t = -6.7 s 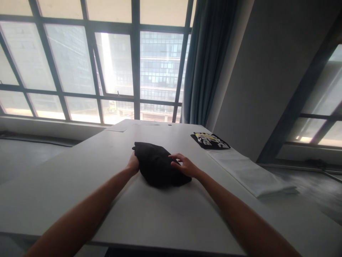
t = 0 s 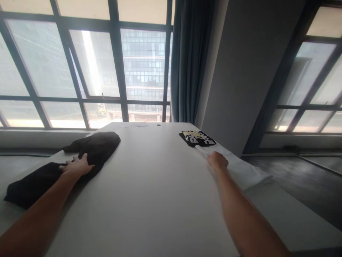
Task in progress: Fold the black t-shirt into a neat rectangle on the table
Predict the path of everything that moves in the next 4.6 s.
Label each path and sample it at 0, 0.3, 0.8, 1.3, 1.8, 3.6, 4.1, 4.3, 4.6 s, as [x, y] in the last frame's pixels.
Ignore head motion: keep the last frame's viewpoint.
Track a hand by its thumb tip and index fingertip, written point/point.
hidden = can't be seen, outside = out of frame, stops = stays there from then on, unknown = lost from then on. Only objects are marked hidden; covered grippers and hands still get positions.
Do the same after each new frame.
large plain black garment: [75, 161] [54, 175] stops
white t-shirt: [238, 168] [220, 166] [158, 167] [159, 171] [152, 170] [151, 157] [148, 171] [145, 171] [145, 164]
left hand: [97, 161]/[89, 154] [118, 159]/[115, 152] [134, 163]/[132, 153] [141, 173]/[144, 160] [138, 166]/[141, 158] [93, 148]/[92, 143] [101, 148]/[103, 144] [138, 172]/[140, 163] [126, 154]/[127, 157]
right hand: [210, 155]/[212, 157] [187, 156]/[190, 159] [173, 153]/[174, 151] [144, 179]/[147, 175] [153, 166]/[154, 170] unknown

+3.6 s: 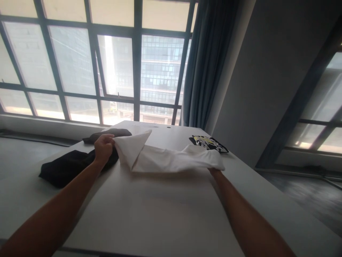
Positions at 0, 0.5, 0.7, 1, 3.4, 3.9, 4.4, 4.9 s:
white t-shirt: [163, 157] [159, 170] [158, 169] [159, 163] [103, 168] [104, 167] [88, 170] [88, 161]
left hand: [113, 141]/[113, 137] [121, 142]/[123, 138] [152, 169]/[154, 161] [144, 150]/[143, 153] [114, 130]/[112, 131] [121, 155]/[117, 145] [97, 168]/[100, 171] [132, 155]/[132, 152]

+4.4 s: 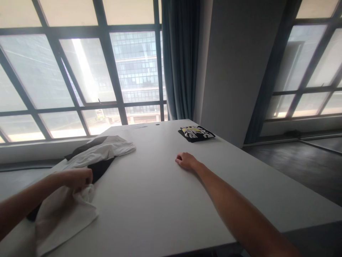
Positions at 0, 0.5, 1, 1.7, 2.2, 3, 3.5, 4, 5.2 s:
white t-shirt: [75, 189] [72, 180] stops
black t-shirt with white and yellow print: [196, 133] [196, 133] [196, 133] [195, 133] [178, 130] [149, 164] [144, 164] [142, 163] [119, 163]
left hand: [83, 184]/[88, 187] [121, 162]/[121, 159] [121, 163]/[121, 160] [123, 163]/[124, 162] [126, 162]/[126, 154] [129, 159]/[131, 160] [118, 153]/[116, 157] [110, 146]/[115, 143] unknown
right hand: [176, 161]/[177, 161] [181, 155]/[182, 155] [194, 143]/[193, 143] [189, 142]/[190, 141] [175, 126]/[176, 122] [159, 156]/[159, 157] [170, 135]/[172, 138] [173, 132]/[174, 134] [162, 154]/[160, 156]

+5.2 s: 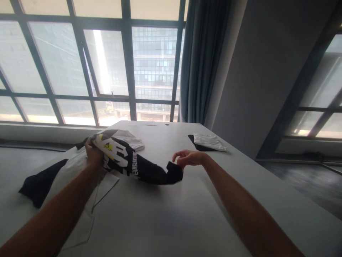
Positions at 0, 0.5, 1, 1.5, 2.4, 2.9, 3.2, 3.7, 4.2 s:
black t-shirt with white and yellow print: [131, 161] [118, 158] [111, 157] [96, 159] stops
white garment: [209, 141] [209, 141] [209, 141] [209, 141] [208, 139] [180, 144] [176, 173] [153, 164] [150, 160]
right hand: [178, 160]/[175, 161] [182, 158]/[183, 159] [181, 158]/[183, 159] [181, 157]/[183, 158] [195, 140]/[198, 136] [186, 145]/[189, 138] [178, 168]/[178, 162] [163, 171]/[161, 165] [170, 157]/[172, 166]

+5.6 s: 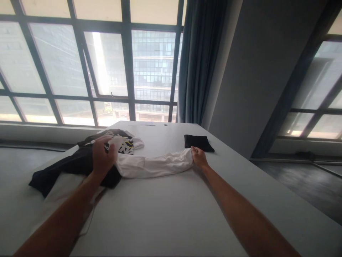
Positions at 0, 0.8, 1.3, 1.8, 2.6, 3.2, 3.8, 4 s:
white garment: [150, 165] hidden hidden [88, 170] stops
small plain black garment: [199, 143] [199, 143] [199, 143] [199, 143] [199, 143] [170, 163] [161, 163] [161, 164]
right hand: [190, 145]/[194, 154] [191, 144]/[192, 150] [182, 155]/[185, 159] [191, 158]/[191, 159] [196, 152]/[196, 150] [162, 172]/[155, 174] [184, 159]/[176, 153] [185, 157]/[180, 155]

